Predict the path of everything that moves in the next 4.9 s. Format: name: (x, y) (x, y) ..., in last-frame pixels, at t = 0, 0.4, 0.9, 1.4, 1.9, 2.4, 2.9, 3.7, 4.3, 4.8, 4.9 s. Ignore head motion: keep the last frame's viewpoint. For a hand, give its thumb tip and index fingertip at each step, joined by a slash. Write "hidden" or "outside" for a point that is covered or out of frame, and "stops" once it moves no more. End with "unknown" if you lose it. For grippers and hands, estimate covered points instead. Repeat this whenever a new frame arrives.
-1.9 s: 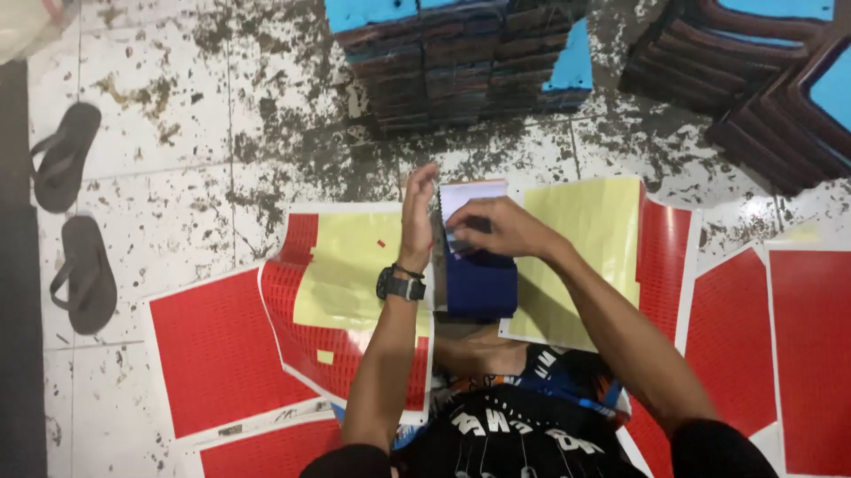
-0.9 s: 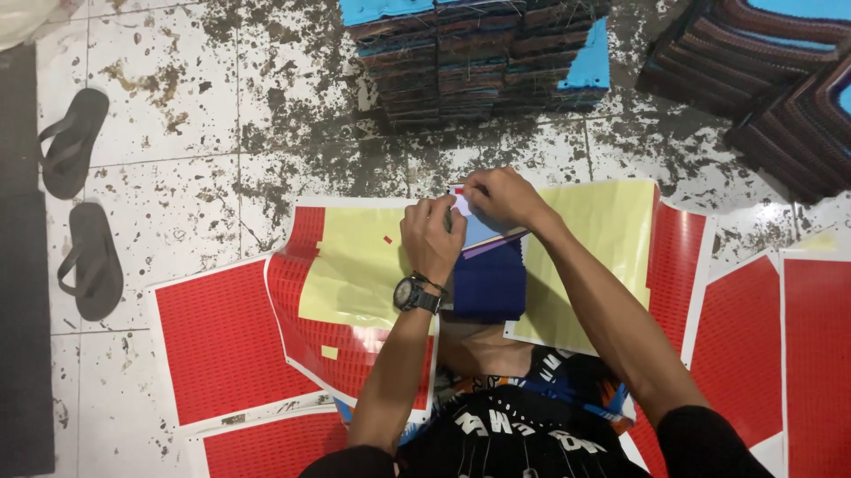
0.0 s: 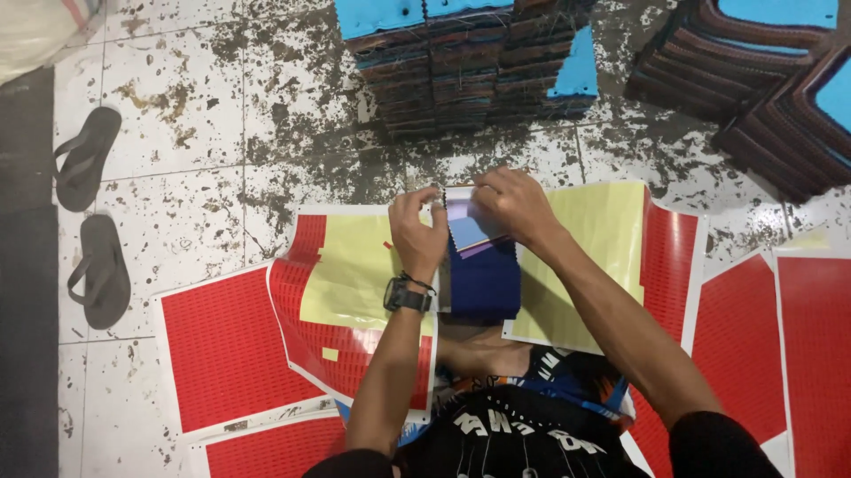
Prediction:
small red sticker: hidden hidden hidden hidden hidden hidden (635, 280) (660, 286) (660, 285) (682, 260) (693, 265)
left hand: (435, 206)/(437, 190) (442, 213)/(453, 212) (424, 194)/(440, 196) (430, 203)/(451, 206) (461, 212)/(465, 201) (642, 299)/(664, 280) (634, 307)/(658, 281) (663, 298)/(655, 296) (655, 288)/(645, 237) (646, 302)/(689, 266) (641, 302)/(700, 271)
right hand: (473, 193)/(482, 198) (496, 248)/(467, 217) (485, 219)/(480, 208) (501, 319)/(486, 308) (488, 318)/(483, 296) (644, 285)/(639, 283) (626, 290)/(638, 286) (655, 310)/(657, 293) (678, 287)/(653, 294) (626, 285)/(635, 281) (625, 281)/(633, 281)

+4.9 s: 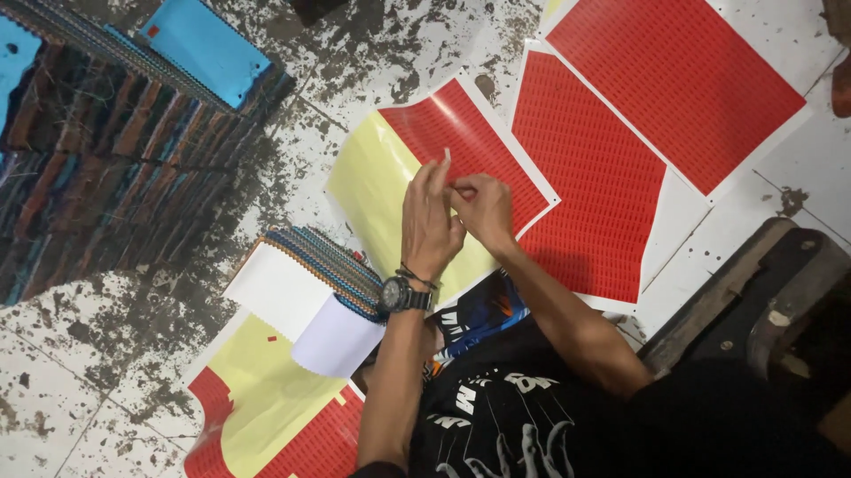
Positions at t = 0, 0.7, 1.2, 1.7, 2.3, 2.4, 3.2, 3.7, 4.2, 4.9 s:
small red sticker: (447, 154) (456, 187) (398, 156) (439, 144) (442, 187) (430, 186) (391, 154) (387, 176) hidden hidden
small red sticker: (449, 186) (413, 157) hidden hidden (421, 170) (409, 173) (386, 169) (370, 167) hidden hidden
small red sticker: hidden hidden (442, 183) (419, 170) (383, 151) (368, 158) (355, 162) (347, 164) hidden hidden
small red sticker: hidden hidden hidden hidden hidden hidden (441, 182) (425, 219) hidden hidden
left hand: (453, 215)/(449, 161) (458, 197)/(399, 148) (453, 211)/(403, 159) (453, 209)/(440, 151) (441, 191)/(388, 157) (430, 193)/(379, 161) (439, 209)/(397, 158) (370, 185)/(347, 166) (433, 207)/(388, 176) (435, 211)/(388, 178)
right hand: (446, 193)/(454, 184) (462, 188)/(459, 174) (444, 192)/(447, 179) (440, 188)/(450, 177) (450, 187)/(446, 178) (449, 176)/(455, 165) (441, 187)/(449, 175) (426, 219)/(432, 216) (434, 183)/(440, 173) (438, 180)/(444, 168)

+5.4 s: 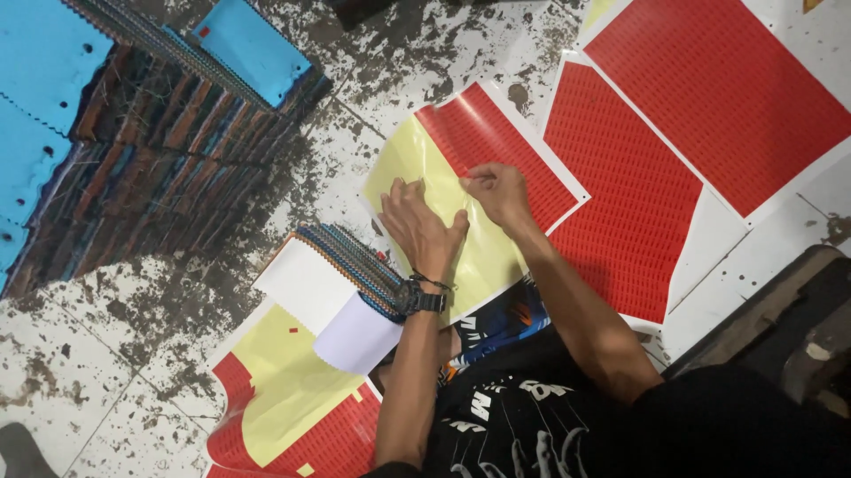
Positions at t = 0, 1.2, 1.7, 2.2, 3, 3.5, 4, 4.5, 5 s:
small red sticker: hidden (283, 302) hidden hidden hidden (260, 307) (278, 309) hidden hidden
small red sticker: hidden (222, 307) (205, 350) hidden hidden (211, 316) (256, 301) (263, 285) (262, 286)
small red sticker: hidden (294, 360) hidden hidden hidden (283, 343) hidden hidden hidden
small red sticker: (464, 178) (314, 269) (262, 315) (266, 284) (270, 281) hidden hidden hidden hidden
left hand: (464, 216)/(420, 182) (250, 316)/(285, 298) (242, 343)/(233, 329) (285, 301)/(276, 295) (290, 302)/(261, 286) (262, 316)/(214, 305) (274, 314)/(229, 296) (279, 309)/(269, 293) (274, 310)/(264, 290)
right hand: (464, 186)/(471, 174) (333, 271)/(322, 265) (280, 310)/(277, 308) (278, 278)/(281, 276) (284, 263)/(276, 266) (286, 295)/(278, 285) (281, 283)/(277, 280) (283, 270)/(288, 267) (289, 262)/(276, 256)

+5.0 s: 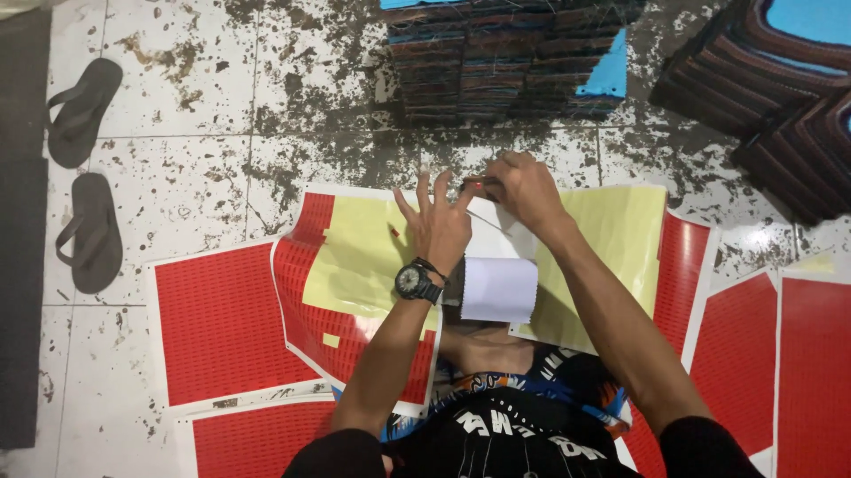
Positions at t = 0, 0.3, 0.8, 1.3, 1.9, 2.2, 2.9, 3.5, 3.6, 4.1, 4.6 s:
small red sticker: hidden hidden hidden hidden hidden (465, 197) (479, 188) (487, 187) (487, 187) hidden hidden
small red sticker: hidden hidden (470, 204) (478, 183) (480, 187) hidden hidden hidden hidden hidden hidden
small red sticker: hidden hidden (452, 237) (448, 232) (443, 227) (441, 224) hidden hidden hidden (446, 224) hidden
left hand: (456, 208)/(471, 190) (443, 208)/(446, 170) (453, 206)/(459, 174) (460, 207)/(469, 191) (459, 208)/(473, 184) (437, 197)/(436, 161) (472, 210)/(472, 202) (474, 212)/(479, 196) (475, 211)/(481, 193) (460, 177)/(457, 154) (444, 182)/(438, 166)
right hand: (491, 190)/(490, 177) (494, 191)/(497, 194) (484, 212)/(480, 209) (487, 191)/(485, 189) (496, 190)/(495, 186) (493, 238)/(488, 225) (489, 197)/(483, 195) (497, 195)/(505, 178) (501, 194)/(499, 175) (479, 234)/(479, 218) (486, 218)/(481, 216)

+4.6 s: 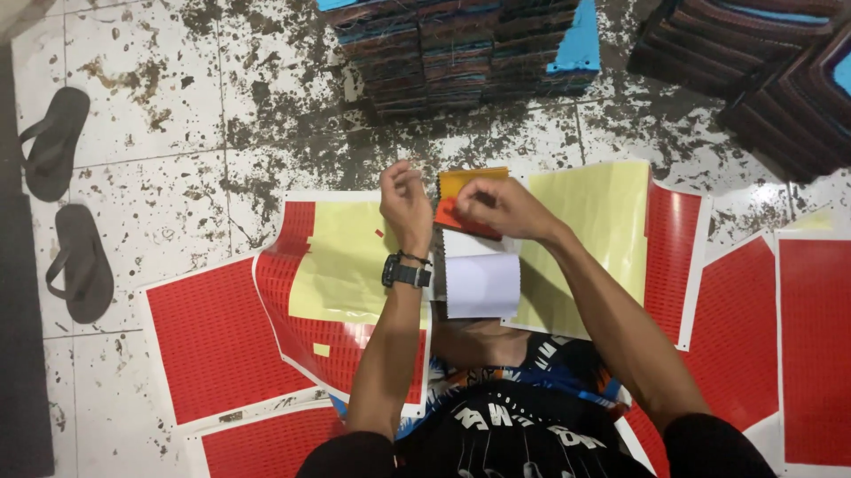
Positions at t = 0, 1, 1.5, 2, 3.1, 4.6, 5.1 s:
left hand: (418, 177)/(409, 162) (444, 204)/(448, 184) (425, 174)/(426, 160) (415, 178)/(414, 167) (443, 204)/(445, 188) (419, 190)/(435, 190) (415, 187)/(443, 190)
right hand: (462, 210)/(458, 209) (470, 182)/(465, 164) (468, 240)/(461, 225) (454, 228)/(452, 226) (468, 185)/(468, 172) (464, 194)/(465, 182) (477, 229)/(475, 216)

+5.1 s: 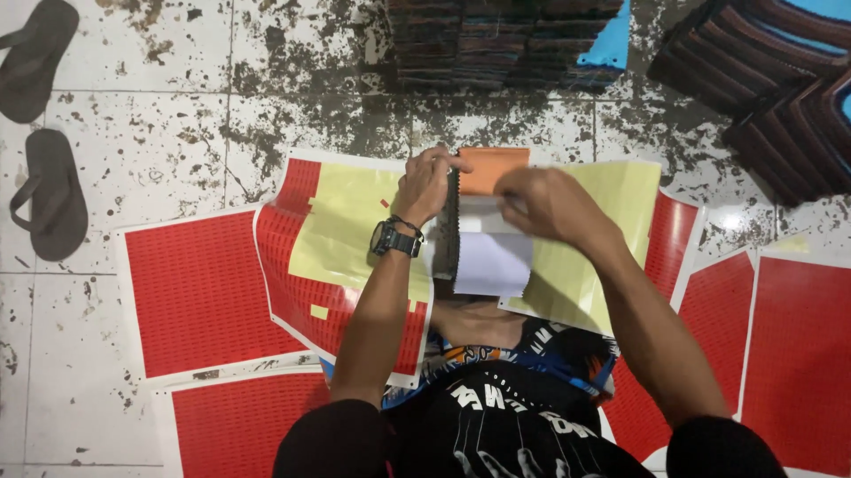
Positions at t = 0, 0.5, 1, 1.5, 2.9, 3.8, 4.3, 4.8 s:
fabric swatch book: (492, 224) (485, 227) (462, 204) stops
left hand: (444, 161)/(469, 168) (450, 171)/(466, 177) (607, 238)/(623, 226) (618, 286)/(629, 247) (634, 257)/(671, 221) (645, 232)/(709, 216) (647, 240)/(675, 182) (642, 227)/(657, 176)
right hand: (503, 210)/(502, 197) (491, 316)/(484, 288) (666, 229)/(673, 217) (623, 247)/(637, 244) (625, 246)/(633, 243) (619, 241)/(625, 240) (638, 252)/(655, 236) (626, 239)/(635, 238)

